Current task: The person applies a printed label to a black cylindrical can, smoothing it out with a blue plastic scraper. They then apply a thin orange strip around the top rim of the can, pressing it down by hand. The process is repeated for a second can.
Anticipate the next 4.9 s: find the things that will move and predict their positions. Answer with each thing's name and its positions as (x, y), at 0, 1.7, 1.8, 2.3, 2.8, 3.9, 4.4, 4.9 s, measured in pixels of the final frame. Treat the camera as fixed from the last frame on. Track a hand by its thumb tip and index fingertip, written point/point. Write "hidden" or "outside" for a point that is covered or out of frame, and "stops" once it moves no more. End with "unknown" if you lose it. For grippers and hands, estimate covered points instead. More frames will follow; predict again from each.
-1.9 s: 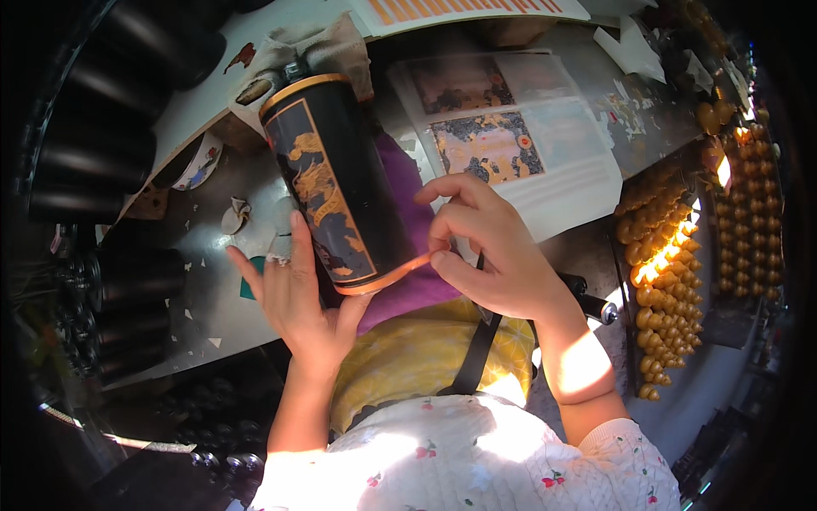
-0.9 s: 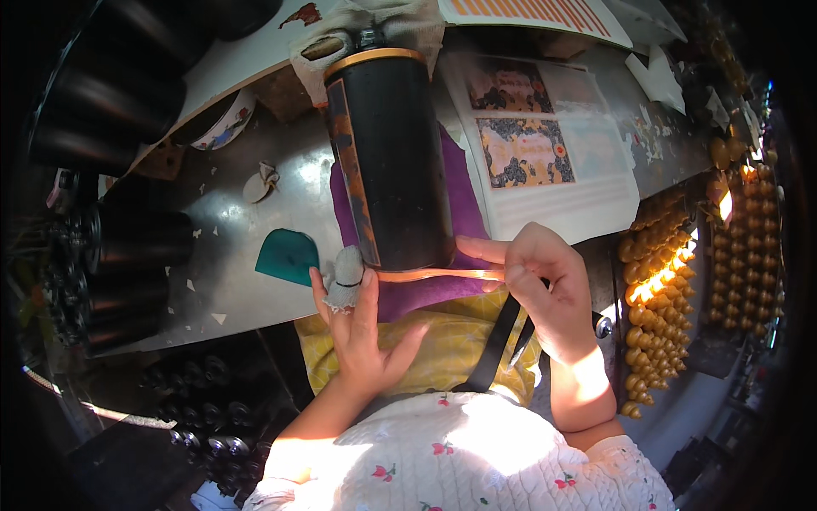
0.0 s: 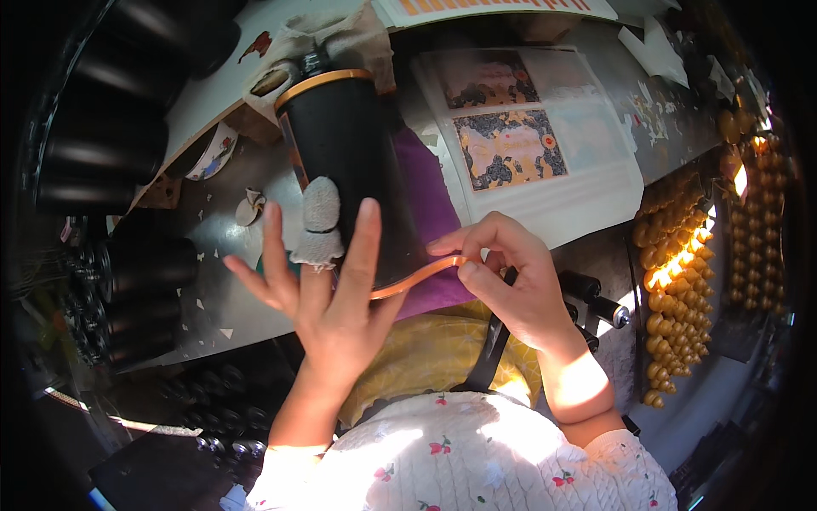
thin orange strip: (415, 277) (396, 293) (397, 292) (401, 294) (385, 298) (408, 287) (427, 282) (411, 283)
blue plastic scraper: (508, 277) (462, 333) (463, 332) (461, 348) (471, 326) (481, 332) (478, 326) (475, 314)
left hand: (399, 270)/(359, 207) (417, 337)/(339, 287) (422, 335)/(344, 286) (431, 329)/(359, 287) (426, 332)/(344, 287) (431, 332)/(348, 287) (439, 325)/(414, 282) (410, 277)/(351, 214)
right hand: (460, 268)/(468, 264) (439, 278)/(447, 278) (440, 278)/(449, 277) (439, 295)/(446, 293) (421, 311)/(430, 305) (456, 273)/(464, 270) (455, 267)/(465, 262) (455, 267)/(462, 263)

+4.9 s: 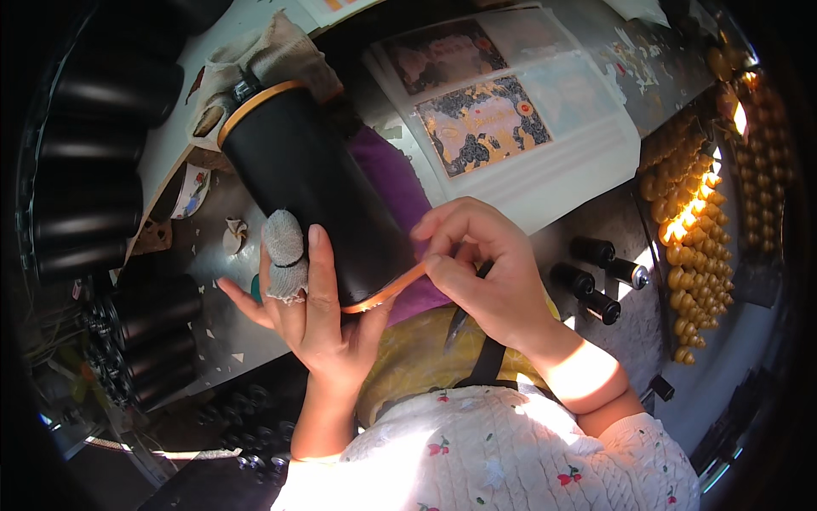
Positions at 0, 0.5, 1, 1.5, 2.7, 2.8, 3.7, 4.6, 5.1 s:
black cylindrical can: (319, 194) (315, 196) (313, 197) (314, 196) (316, 195) (315, 194) (314, 194) (305, 198) (295, 209)
thin orange strip: (389, 290) (382, 294) (374, 299) (374, 300) (374, 300) (374, 299) (374, 299) (366, 302) (342, 307)
blue plastic scraper: (462, 313) (465, 277) hidden hidden hidden hidden hidden (420, 272) (403, 269)
left hand: (392, 281)/(316, 230) (386, 286)/(290, 239) (365, 294)/(270, 244) (373, 310)/(283, 267) (417, 333)/(333, 305) (412, 330)/(336, 303) (417, 325)/(349, 302) (378, 275)/(270, 220) (364, 287)/(261, 225)
right hand: (434, 266)/(440, 261) (425, 262)/(433, 255) (402, 324)/(367, 320) (428, 304)/(397, 285) (424, 307)/(388, 291) (424, 307)/(388, 291) (422, 307)/(387, 291) (415, 283)/(420, 242) (415, 267)/(416, 232)

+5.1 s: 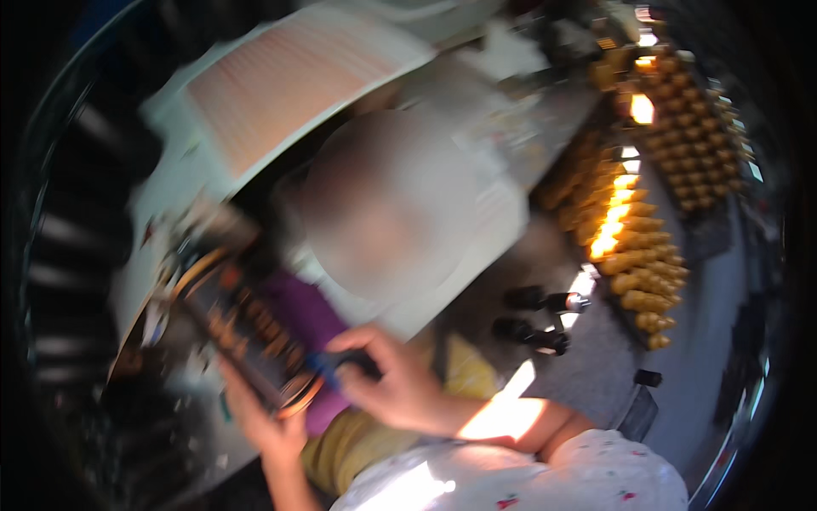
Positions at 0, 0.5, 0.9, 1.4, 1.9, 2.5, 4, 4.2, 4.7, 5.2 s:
black cylindrical can: (249, 332) (240, 311) (244, 323) (249, 322) (247, 322) (250, 319) (576, 221) hidden hidden hidden
blue plastic scraper: (338, 365) (330, 347) (333, 353) (347, 357) (345, 360) (347, 345) hidden hidden hidden hidden
left hand: (314, 384)/(226, 347) (306, 374)/(215, 343) (306, 390)/(214, 367) (318, 382)/(230, 349) (313, 381)/(223, 352) (296, 383)/(223, 352) (278, 329)/(170, 296) (253, 330)/(163, 301) (286, 285)/(218, 243) (248, 301)/(178, 266)
right hand: (348, 363)/(341, 337) (329, 361)/(328, 328) (338, 358)/(329, 330) (349, 359)/(341, 332) (347, 361)/(340, 332) (355, 352)/(346, 322) (589, 218)/(598, 218) (565, 211)/(574, 210) (556, 207)/(566, 208) (470, 253)/(471, 254)

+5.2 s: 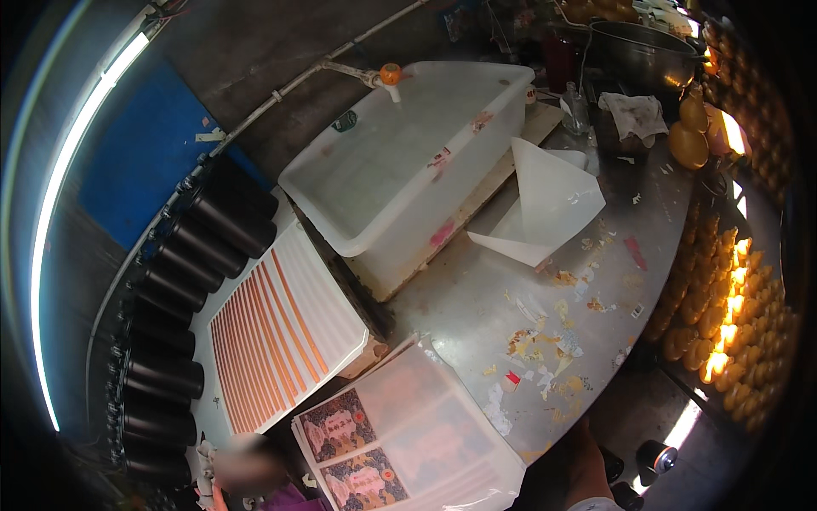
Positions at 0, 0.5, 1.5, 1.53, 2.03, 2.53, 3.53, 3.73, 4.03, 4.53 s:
blue plastic scraper: hidden hidden (438, 101) (438, 102) (466, 73) (467, 148) (463, 141) (372, 167) (361, 476) hidden
orange tap handle: (391, 74) (391, 74) (371, 74) (369, 76) (404, 64) (291, 107) stops
left hand: (258, 508)/(212, 484) (274, 506)/(224, 480) (201, 499)/(163, 502) (202, 500)/(165, 502) outside/(194, 501) (200, 496)/(204, 485) (319, 461)/(341, 461) (320, 462)/(336, 461) (342, 446)/(356, 438) (314, 501)/(310, 482)
right hand: (551, 414)/(553, 414) (557, 408)/(560, 406) (413, 81)/(423, 65) (412, 82)/(423, 66) (440, 38)/(450, 37) (448, 130)/(459, 130) (422, 145)/(432, 143) (338, 180)/(359, 183) (302, 443)/(327, 445) (424, 469)/(400, 449)

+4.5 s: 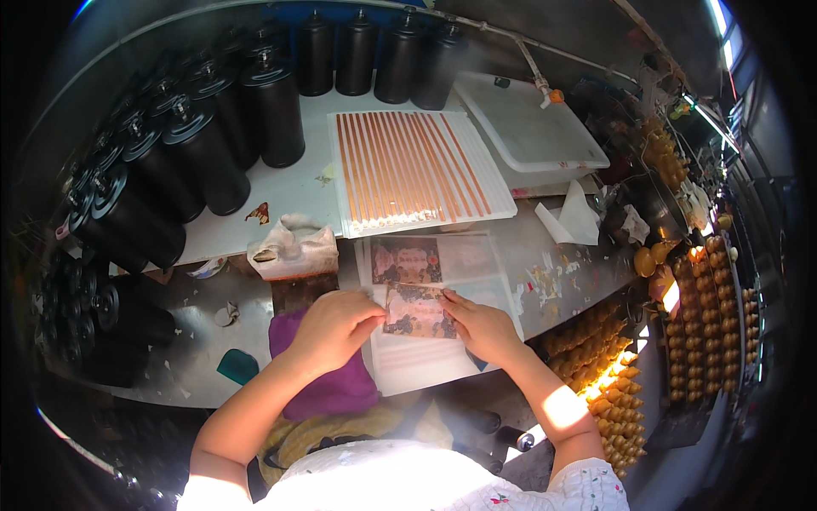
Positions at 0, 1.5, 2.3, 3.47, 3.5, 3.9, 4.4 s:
black cylindrical can: (138, 220) (291, 325) (303, 317) (301, 312) (300, 311) (297, 313) (306, 328)
blue plastic scraper: hidden hidden (435, 365) (488, 356) (489, 363) (464, 391) (494, 383)
printed black and gold label: (420, 312) (406, 320) (422, 315) (443, 321) (447, 324) (461, 338) (466, 351)
left hand: (374, 321)/(388, 299) (321, 329)/(274, 272) (349, 408)/(354, 388) (323, 392)/(342, 368) (323, 392)/(341, 368) (335, 416)/(333, 374) (323, 384)/(282, 320)
right hand: (457, 321)/(445, 300) (326, 368)/(337, 293) (431, 322)/(432, 295) (477, 329)/(519, 303) (480, 334)/(522, 309) (476, 358)/(496, 362) (485, 365)/(487, 356)

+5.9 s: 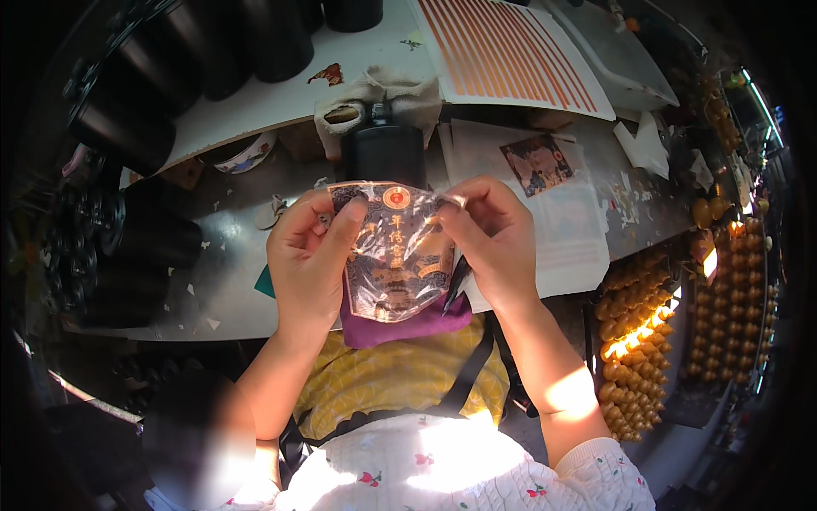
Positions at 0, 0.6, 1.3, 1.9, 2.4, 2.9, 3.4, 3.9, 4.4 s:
blue plastic scraper: (456, 284) (448, 239) (453, 266) (465, 287) (468, 318) (466, 319) (461, 268) (455, 232) (455, 231)
printed black and gold label: (394, 249) (389, 223) stops
left hand: (357, 208)/(354, 197) (342, 160)/(343, 171) (369, 226)/(344, 175) (359, 243)/(334, 182) (374, 283)/(339, 209) (375, 287)/(342, 212) (358, 210)/(339, 168) (342, 173)/(335, 174) (341, 168)/(335, 171)
right hand: (435, 208)/(439, 207) (431, 156)/(430, 171) (432, 194)/(442, 174) (439, 218)/(444, 177) (438, 265)/(442, 209) (435, 267)/(439, 208) (440, 195)/(437, 173) (426, 156)/(432, 163) (428, 156)/(430, 164)

